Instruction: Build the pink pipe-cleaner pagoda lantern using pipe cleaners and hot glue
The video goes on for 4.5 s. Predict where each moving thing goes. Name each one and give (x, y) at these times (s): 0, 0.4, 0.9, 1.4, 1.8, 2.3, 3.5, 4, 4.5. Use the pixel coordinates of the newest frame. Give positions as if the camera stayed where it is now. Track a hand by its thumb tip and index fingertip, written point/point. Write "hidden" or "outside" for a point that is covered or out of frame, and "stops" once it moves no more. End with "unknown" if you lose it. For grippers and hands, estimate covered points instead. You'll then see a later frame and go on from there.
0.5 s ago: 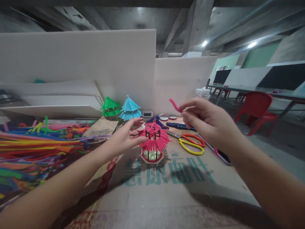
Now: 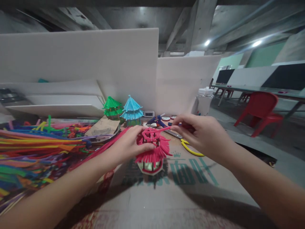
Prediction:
pink pipe-cleaner pagoda lantern: (152, 149) (152, 155) (151, 157) (150, 155) (150, 155) (150, 155) (160, 162) (162, 166) (152, 157)
long pink pipe cleaner: (179, 127) (181, 134) (181, 139) (187, 139) (170, 118) (204, 121) (180, 161) stops
blue hot glue gun: (157, 121) (157, 121) (157, 121) (157, 121) (157, 121) (157, 121) (157, 121) (158, 121) (168, 111)
left hand: (155, 144)/(153, 132) (150, 141)/(151, 133) (155, 151)/(155, 143) (152, 150)/(154, 151) (131, 130)/(130, 135) (144, 141)/(142, 146) (153, 159)/(166, 144) (153, 166)/(165, 152) (144, 158)/(153, 147)
right hand: (173, 126)/(175, 128) (166, 135)/(162, 136) (164, 145)/(160, 145) (168, 147)/(162, 153) (188, 112)/(188, 116) (238, 79)/(223, 72) (171, 129)/(168, 122) (160, 127)/(161, 124) (166, 118)/(167, 120)

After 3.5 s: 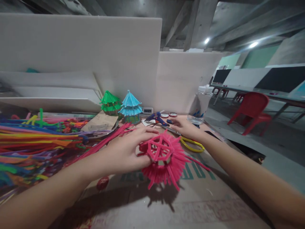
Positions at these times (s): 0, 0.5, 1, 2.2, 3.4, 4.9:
pink pipe-cleaner pagoda lantern: (162, 158) (165, 162) (154, 153) (144, 147) (144, 148) (143, 145)
blue hot glue gun: (156, 118) (157, 117) (167, 107) hidden hidden hidden
left hand: (155, 155)/(168, 140) (154, 162)/(167, 148) (145, 154)/(154, 143) (139, 149)/(145, 137) (140, 150)/(146, 139) (140, 147)/(144, 135)
right hand: (170, 125)/(168, 119) (159, 124)/(159, 121) (165, 115)/(167, 116) (180, 139)/(177, 140) (171, 148)/(176, 141) (177, 147)/(175, 136)

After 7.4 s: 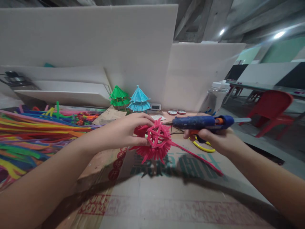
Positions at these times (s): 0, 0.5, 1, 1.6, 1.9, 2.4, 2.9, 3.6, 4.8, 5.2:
pink pipe-cleaner pagoda lantern: (155, 141) (161, 145) (161, 145) (161, 145) (161, 145) (161, 147) (162, 147) (162, 147) (162, 142) (162, 142)
long pink pipe cleaner: (194, 155) (194, 155) (194, 155) (194, 155) (194, 155) (183, 128) (174, 108) (199, 118) (187, 122) (187, 124)
blue hot glue gun: (201, 123) (175, 105) (170, 111) stops
left hand: (152, 142)/(155, 131) (163, 141)/(165, 128) (162, 141)/(162, 128) (162, 140)/(162, 129) (162, 141)/(162, 130) (158, 144)/(157, 128) (150, 114)/(148, 121) (154, 121)/(152, 129) (163, 144)/(165, 128) (164, 144)/(165, 129)
right hand: (195, 131)/(187, 134) (172, 109)/(173, 110) (169, 115)/(169, 114) (179, 113)/(180, 112) (182, 139)/(182, 137) (187, 125)/(187, 128) (182, 111)/(180, 112) (181, 119)/(176, 121) (183, 125)/(175, 125) (180, 130)/(170, 131)

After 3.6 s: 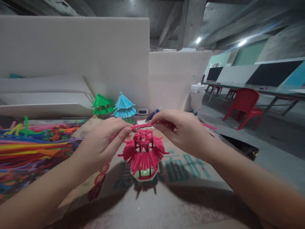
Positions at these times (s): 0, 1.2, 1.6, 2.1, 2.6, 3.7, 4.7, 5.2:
pink pipe-cleaner pagoda lantern: (144, 154) (143, 148) (143, 148) (142, 149) (142, 150) (142, 149) (140, 147) (138, 145)
long pink pipe cleaner: (164, 123) (142, 129) (141, 131) (145, 132) (145, 134) (161, 138) (159, 125) (166, 132)
left hand: (130, 129)/(130, 136) (142, 151)/(146, 134) (143, 151)/(145, 134) (142, 152)/(145, 134) (136, 131)/(143, 135) (137, 132)/(143, 133) (132, 127)/(137, 127) (134, 138)/(139, 130)
right hand: (156, 123)/(153, 126) (159, 129)/(152, 130) (156, 135)/(148, 136) (157, 137)/(150, 139) (158, 138)/(150, 142) (159, 137)/(160, 142) (173, 121)/(172, 120) (176, 117)/(175, 117)

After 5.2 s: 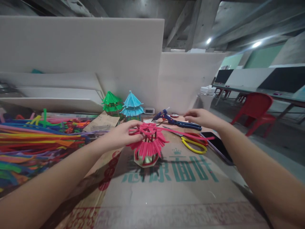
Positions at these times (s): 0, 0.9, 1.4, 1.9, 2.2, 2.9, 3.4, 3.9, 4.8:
long pink pipe cleaner: (180, 133) (181, 156) (179, 146) (205, 123) (179, 77) (182, 78) (183, 78) (185, 78) (190, 79)
blue hot glue gun: (163, 116) (174, 111) (185, 111) (183, 119) (182, 123) (175, 127) (169, 130) stops
left hand: (144, 136)/(147, 129) (138, 138)/(147, 129) (145, 138)/(143, 115) (163, 127)/(161, 130) (154, 120)/(154, 124) stops
right hand: (184, 119)/(183, 119) (168, 117)/(169, 120) (177, 119)/(177, 118) unknown

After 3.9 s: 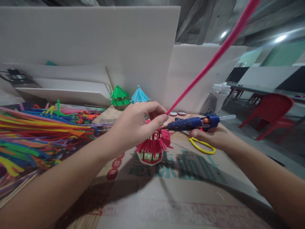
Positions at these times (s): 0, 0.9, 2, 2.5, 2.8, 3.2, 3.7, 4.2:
long pink pipe cleaner: (206, 69) (211, 70) (230, 119) (233, 119) (236, 118) (234, 122) (229, 137) (223, 125)
blue hot glue gun: (193, 123) (194, 124) (183, 108) (171, 113) stops
left hand: (166, 116)/(166, 120) (166, 116)/(166, 120) (168, 123)/(169, 125) (167, 123)/(167, 125) (168, 122)/(167, 125) (168, 122)/(167, 123) (154, 126)/(152, 106) (156, 139)/(156, 115)
right hand: (184, 135)/(177, 119) (183, 134)/(177, 120) (176, 112)/(177, 116) (168, 115)/(170, 115) (169, 115)/(171, 114) (175, 117)/(176, 104) (171, 130)/(162, 127) (170, 127)/(173, 127)

